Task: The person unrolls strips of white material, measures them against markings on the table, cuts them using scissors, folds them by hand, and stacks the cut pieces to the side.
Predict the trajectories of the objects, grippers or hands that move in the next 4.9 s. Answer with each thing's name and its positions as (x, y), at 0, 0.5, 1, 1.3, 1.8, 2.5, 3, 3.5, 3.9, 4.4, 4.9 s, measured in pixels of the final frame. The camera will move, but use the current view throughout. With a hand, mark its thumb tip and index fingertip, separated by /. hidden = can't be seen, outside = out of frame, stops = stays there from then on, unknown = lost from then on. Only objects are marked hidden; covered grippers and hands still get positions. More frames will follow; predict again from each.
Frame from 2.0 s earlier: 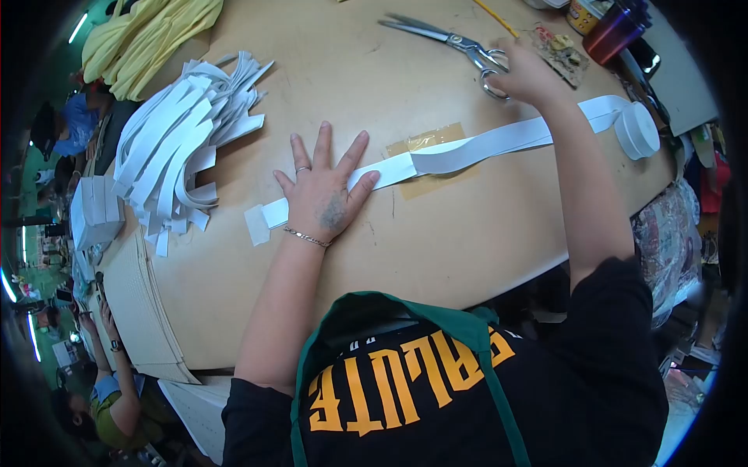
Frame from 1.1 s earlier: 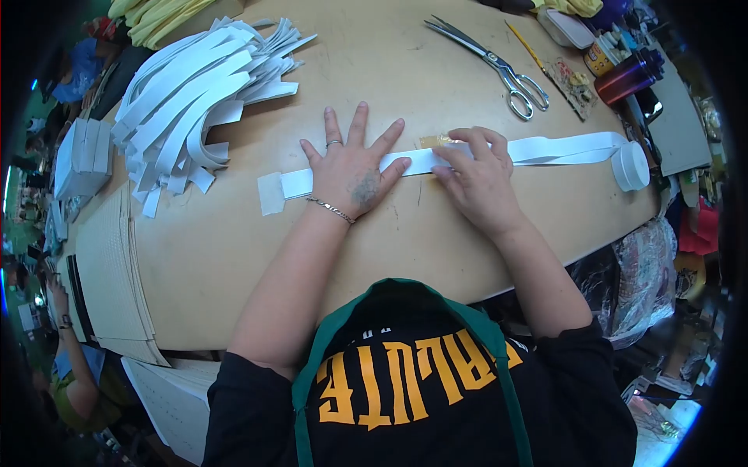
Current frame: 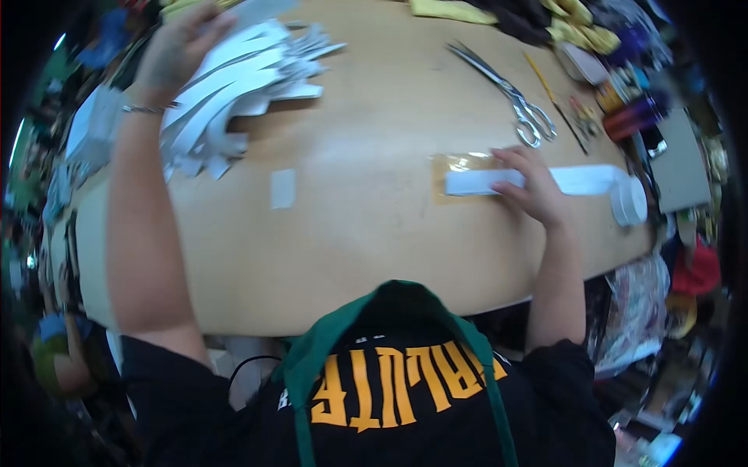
long white band with roll: (566, 180) (566, 180) (573, 188) (555, 179) (511, 177) (539, 181) (522, 170) (527, 188) (516, 192) (495, 196) (501, 198)
left hand: (221, 26)/(216, 28) (470, 191)/(460, 165) (478, 205)/(467, 193) (420, 195)/(416, 188) (367, 205)/(364, 198) (361, 219)/(356, 213) (362, 216)/(360, 215) (357, 245)/(352, 240) (348, 230)/(349, 221) (338, 204)/(336, 180) (362, 196)/(373, 188)
right hand: (497, 188)/(495, 155) (483, 196)/(482, 176) (483, 205)/(483, 189) (483, 198)/(485, 167) (610, 189)/(617, 161) (458, 199)/(448, 161) (409, 172)/(409, 167) (416, 187)/(414, 185) (415, 224)/(411, 204) (361, 214)/(364, 200) (370, 193)/(377, 185)

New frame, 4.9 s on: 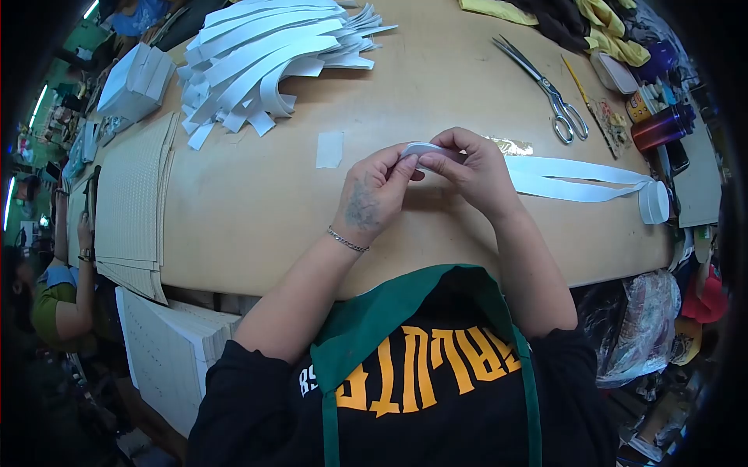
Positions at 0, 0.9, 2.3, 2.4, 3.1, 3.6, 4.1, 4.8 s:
long white band with roll: (542, 177) (530, 160) (488, 153) (489, 152) (474, 152) (463, 146) stops
left hand: (416, 158)/(425, 153) (383, 129)/(395, 144) (370, 149)/(372, 139) (371, 149)/(373, 139) (334, 153)/(327, 140) (336, 168)/(335, 163) (338, 170)/(348, 152) (345, 170)/(352, 154)
right hand: (422, 157)/(428, 152) (557, 182)/(557, 160) (381, 160)/(384, 141) (382, 161)/(383, 141) (366, 156)/(361, 146) stops

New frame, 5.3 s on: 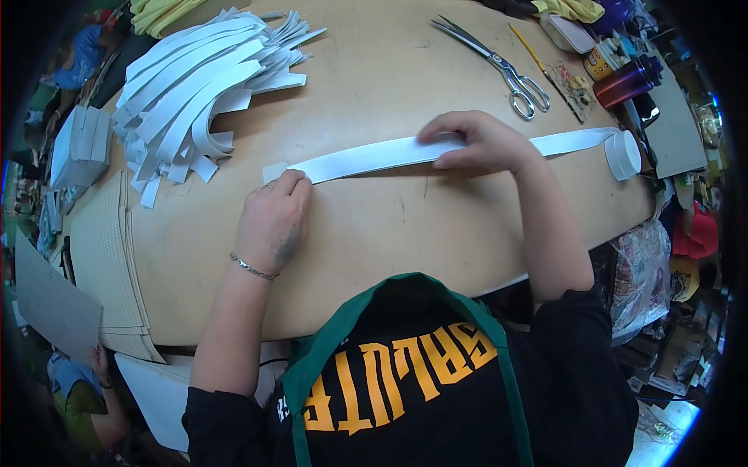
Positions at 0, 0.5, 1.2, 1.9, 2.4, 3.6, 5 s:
large metal scissors: (498, 62) (498, 62) (498, 62) (498, 63) (515, 71) (471, 240) (471, 221)
long white band with roll: (423, 148) (440, 150) (440, 154) (455, 149) (466, 145) hidden (469, 150)
left hand: (297, 199)/(305, 186) (300, 187)/(304, 181) (424, 143)/(404, 104) unknown
right hand: (439, 164)/(421, 141) (469, 157)/(457, 143) (469, 159)/(456, 143) (523, 99)/(527, 87) (531, 100)/(543, 112) (482, 278)/(469, 299) (465, 274)/(467, 294)

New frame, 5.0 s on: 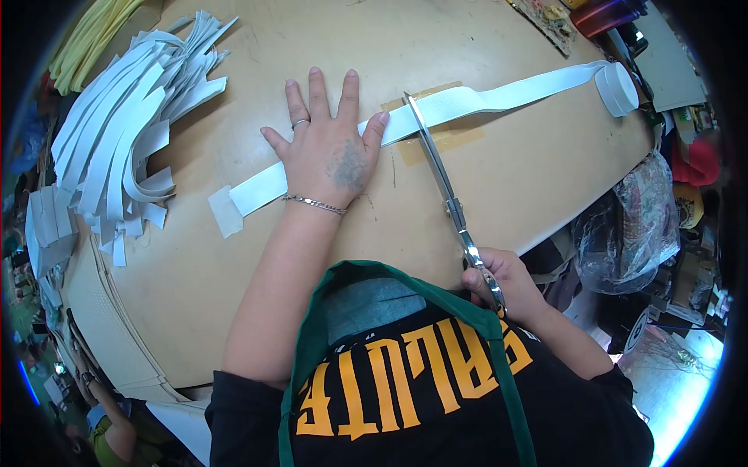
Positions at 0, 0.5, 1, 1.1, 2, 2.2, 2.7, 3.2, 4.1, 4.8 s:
large metal scissors: (453, 210) (456, 213) (449, 199) (449, 200) outside outside stops
long white band with roll: (439, 109) (443, 112) (444, 109) (451, 108) (515, 97) (515, 97) (558, 90) (582, 133) (582, 133) (646, 141)
short white strip: hidden hidden hidden hidden (323, 157) (323, 157) (323, 157) (309, 162) (128, 124) hidden
right hand: (457, 274)/(464, 289) (456, 269)/(467, 292) (454, 253)/(465, 278) (447, 254)/(464, 280) (488, 30)/(505, 33) (465, 78)/(458, 35) (425, 113)/(415, 90) (412, 136)/(399, 114) (454, 110)/(440, 53) (464, 148)/(465, 136)

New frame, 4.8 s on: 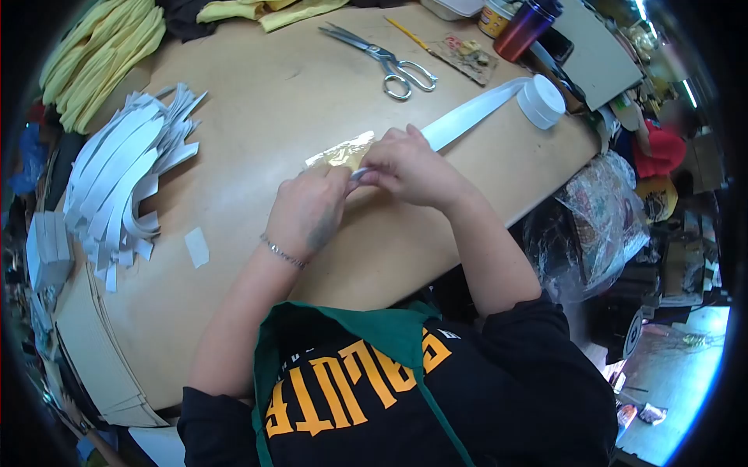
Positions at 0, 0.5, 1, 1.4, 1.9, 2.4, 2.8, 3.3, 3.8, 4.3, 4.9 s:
long white band with roll: (456, 124) (441, 152) (445, 149) (430, 154) (335, 216) (235, 272) (260, 250) (311, 206) (203, 254) (177, 273) (159, 277)
left hand: (351, 192)/(344, 175) (230, 301)/(230, 300) (239, 266)/(240, 266) (240, 262)/(240, 256) (234, 260)/(232, 256) (230, 233)/(242, 228) (225, 233)/(232, 238) (197, 243)/(207, 246) (199, 243)/(210, 245) (181, 264)/(174, 257) (207, 257)/(203, 254)
right hand: (367, 184)/(368, 175) (492, 100)/(499, 60) (551, 130)/(548, 97) (558, 130)/(551, 95) (258, 247)/(259, 235) (251, 223)/(258, 221) (252, 232)/(258, 224) (409, 154)/(428, 137) (230, 259)/(217, 238) (227, 243)/(221, 235) (228, 238)/(211, 237)

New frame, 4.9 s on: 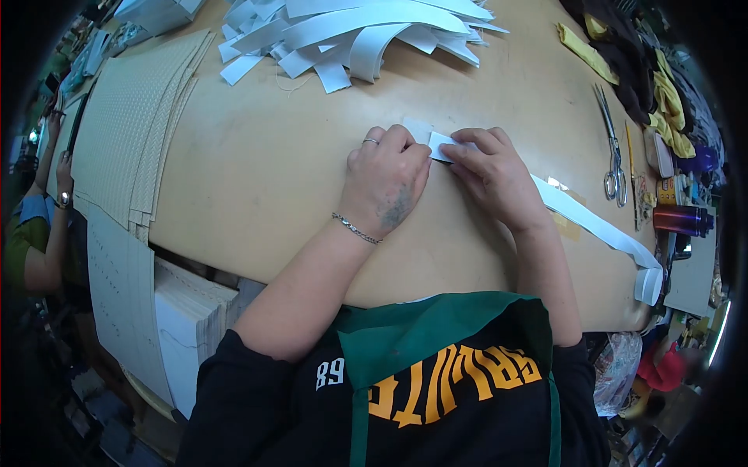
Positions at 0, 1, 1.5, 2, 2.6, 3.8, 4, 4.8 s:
large metal scissors: (614, 145) (614, 145) (614, 145) (614, 145) (614, 145) (630, 272) (579, 310) (561, 281)
left hand: (422, 162)/(423, 156) (424, 159)/(423, 154) (436, 181)/(449, 165) (449, 179)/(460, 173) (550, 188)/(555, 154) unknown
right hand: (462, 170)/(448, 151) (457, 168)/(446, 150) (456, 168)/(448, 147) (563, 213)/(564, 187) (563, 210)/(561, 193) (599, 295)/(589, 301) (558, 351)/(542, 353) (548, 312)/(525, 336)

